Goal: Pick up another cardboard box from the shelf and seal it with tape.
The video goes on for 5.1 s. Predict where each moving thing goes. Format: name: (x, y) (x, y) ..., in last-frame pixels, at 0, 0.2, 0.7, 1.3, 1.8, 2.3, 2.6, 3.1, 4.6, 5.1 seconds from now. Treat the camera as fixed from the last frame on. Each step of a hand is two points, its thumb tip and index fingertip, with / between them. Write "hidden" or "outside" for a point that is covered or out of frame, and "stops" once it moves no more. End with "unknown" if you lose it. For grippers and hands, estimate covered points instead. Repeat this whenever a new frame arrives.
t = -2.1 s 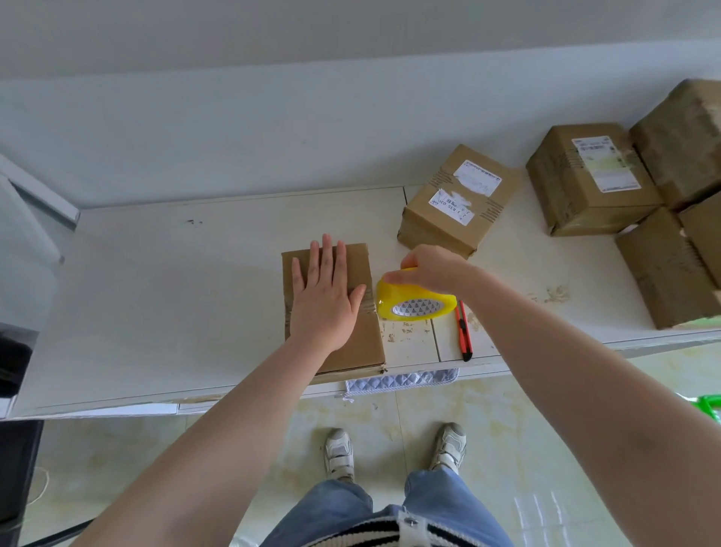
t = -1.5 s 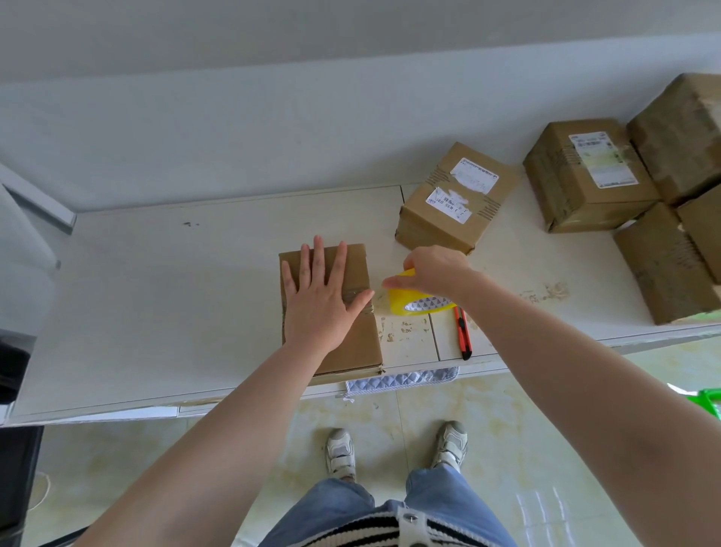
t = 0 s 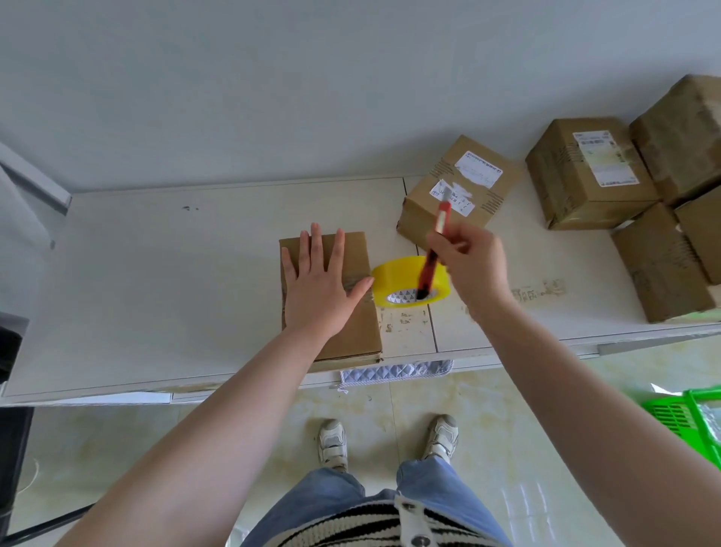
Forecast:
yellow tape roll: (410, 283) (410, 283) (410, 283) (410, 283) (410, 283) (400, 287) (415, 288) (415, 290) (437, 312) (430, 309)
red utility knife: (434, 248) (377, 257) (408, 295) (401, 268) (476, 307) (464, 315) stops
left hand: (369, 274)/(338, 228) (367, 275)/(336, 228) (354, 275)/(322, 227) (355, 275)/(322, 228) (356, 275)/(323, 227) (355, 275)/(323, 229) (354, 276)/(323, 229) (355, 275)/(322, 229) (430, 273)/(419, 276) (426, 270)/(410, 228)
right hand: (428, 234)/(429, 242) (369, 243)/(380, 259) (384, 278)/(399, 287) (388, 247)/(399, 269) (479, 299)/(484, 291) (369, 271)/(364, 251) (390, 275)/(367, 272) (380, 276)/(378, 279) (436, 282)/(437, 287) (439, 268)/(439, 278)

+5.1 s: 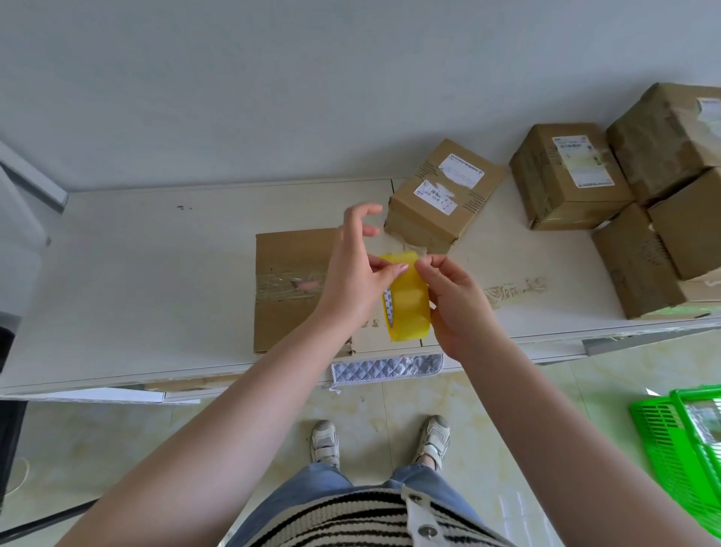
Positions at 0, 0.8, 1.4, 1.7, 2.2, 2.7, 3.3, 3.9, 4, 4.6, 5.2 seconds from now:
small cardboard box with torn label: (300, 292) (300, 292) (300, 292) (300, 292) (300, 292) (300, 292) (291, 287) (280, 283) (285, 283) (314, 290) (297, 273)
yellow tape roll: (406, 297) (394, 281) (396, 273) (401, 262) (408, 297) stops
left hand: (404, 262)/(387, 221) (388, 247)/(383, 250) (359, 236)/(366, 244) (363, 225)/(369, 241) (320, 221)/(303, 218) (297, 277)/(270, 281) (307, 271)/(267, 229) (317, 241)/(261, 227) (311, 239)/(267, 228) (323, 262)/(292, 245) (265, 258)/(291, 263)
right hand: (416, 260)/(416, 269) (399, 256)/(398, 255) (426, 253)/(408, 256) (434, 249)/(421, 245) (431, 280)/(435, 273) (372, 267)/(373, 242) (333, 281)/(330, 293) (310, 262)/(307, 253) (310, 263)/(308, 246) (329, 266)/(332, 272) (336, 266)/(335, 271)

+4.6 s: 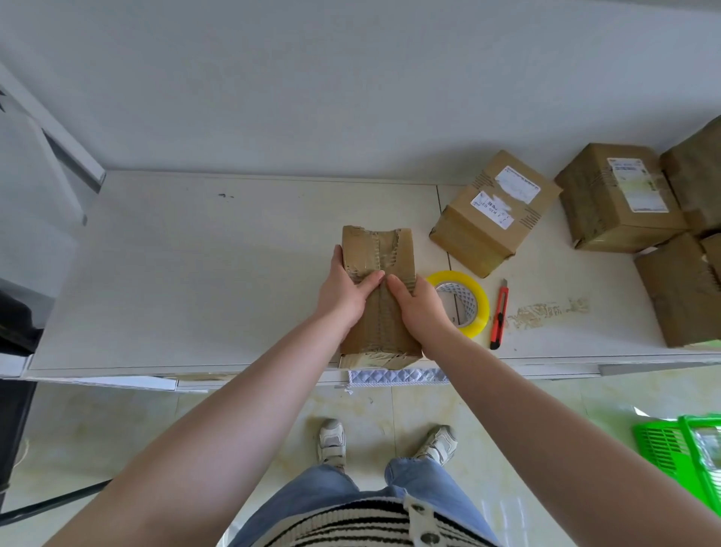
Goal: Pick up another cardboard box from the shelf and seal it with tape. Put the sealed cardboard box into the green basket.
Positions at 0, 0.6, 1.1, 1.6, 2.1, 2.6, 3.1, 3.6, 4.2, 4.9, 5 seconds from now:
small cardboard box with torn label: (379, 297) (370, 280) (360, 298) (360, 301) (352, 302) (401, 262) (497, 265) outside outside outside outside
left hand: (383, 268)/(347, 246) (333, 260)/(349, 266) (358, 281)/(352, 288) (355, 281)/(353, 290) (362, 290)/(366, 270) (408, 228)/(328, 133) (478, 267)/(422, 226) outside/(717, 331) outside outside outside
right hand: (389, 273)/(388, 278) (402, 274)/(394, 278) (385, 288)/(381, 296) (385, 286)/(380, 297) (379, 268)/(385, 209) (443, 261)/(443, 251) (529, 310)/(541, 305) outside outside outside outside

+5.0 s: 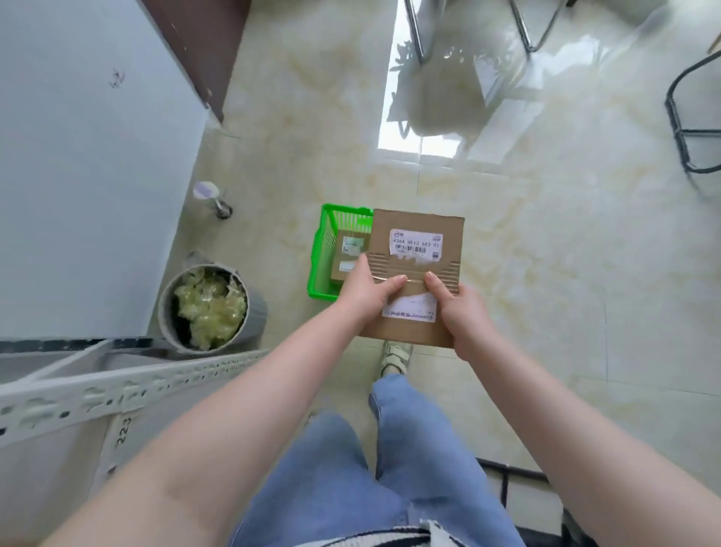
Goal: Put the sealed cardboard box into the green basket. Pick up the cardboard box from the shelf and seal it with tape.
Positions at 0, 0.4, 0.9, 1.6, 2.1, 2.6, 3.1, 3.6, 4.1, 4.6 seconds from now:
small cardboard box with torn label: (412, 276) (409, 235) (394, 254) (390, 252) (387, 223) hidden hidden hidden hidden hidden
left hand: (406, 276)/(385, 259) (404, 241)/(377, 227) (387, 258)/(352, 240) (381, 251)/(356, 239) (332, 252)/(332, 246) (184, 481)/(172, 478) outside outside outside unknown
right hand: (425, 273)/(424, 278) (416, 240)/(418, 244) (399, 259)/(401, 261) (398, 255)/(414, 256) (361, 234)/(361, 231) (200, 408)/(196, 406) outside outside outside unknown

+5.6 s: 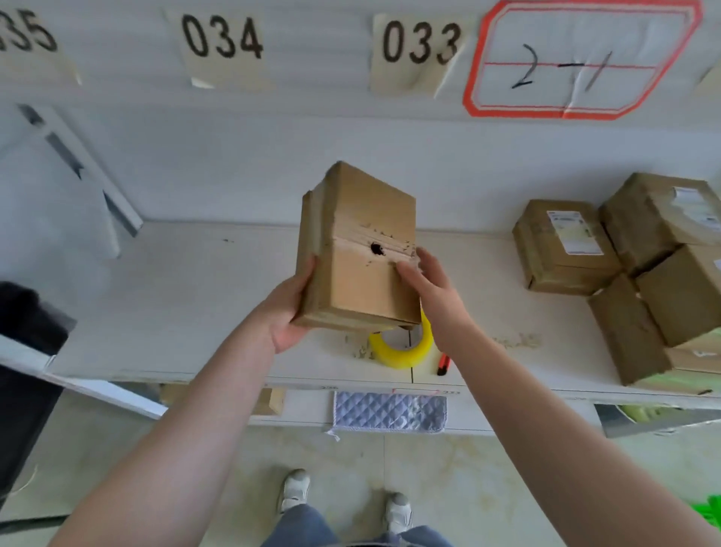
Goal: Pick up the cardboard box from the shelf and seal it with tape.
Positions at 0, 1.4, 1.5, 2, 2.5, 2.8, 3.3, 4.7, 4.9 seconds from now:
small cardboard box with two white label patches: (358, 248) (309, 314) stops
yellow tape roll: (401, 341) (391, 298) (365, 284) (318, 284) (292, 292) (287, 283) (285, 296) stops
left hand: (315, 251)/(341, 267) (287, 278)/(275, 258) (301, 262)/(300, 246) (277, 272)/(270, 266) (252, 263)/(241, 270) (243, 261)/(230, 267) (244, 285)/(231, 263) (239, 276)/(231, 278) (230, 274)/(225, 277)
right hand: (396, 262)/(408, 246) (377, 298)/(380, 296) (361, 287)/(355, 282) (306, 301)/(295, 282) (263, 278)/(278, 284) (256, 278)/(265, 280) (248, 288)/(260, 294) (259, 294)/(270, 298) (255, 294)/(267, 297)

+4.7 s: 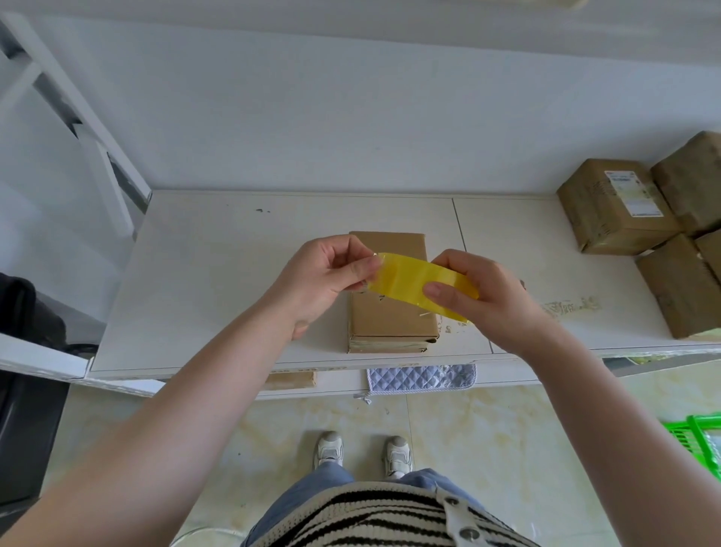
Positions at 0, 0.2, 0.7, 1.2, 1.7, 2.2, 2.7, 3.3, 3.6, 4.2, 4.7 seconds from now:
yellow tape roll: (419, 285) (420, 286) (426, 283) (443, 275) (479, 276) (473, 281) (472, 284) (474, 285) (471, 287) (458, 300) (454, 307)
left hand: (378, 264)/(374, 267) (376, 263)/(372, 267) (364, 234)/(367, 245) (366, 239)/(357, 239) (338, 268)/(333, 270) (344, 278)/(339, 278) (345, 277)/(330, 275) (351, 273)/(338, 292) (354, 276)/(345, 298) (335, 291)/(331, 314) (337, 284)/(328, 289)
right hand: (425, 287)/(429, 289) (425, 287)/(428, 289) (435, 271)/(432, 277) (424, 259)/(452, 269) (427, 252)/(472, 263) (423, 258)/(459, 263) (424, 260)/(460, 266) (424, 262)/(460, 267) (424, 262)/(459, 266) (410, 279)/(443, 274) (410, 286)/(445, 291)

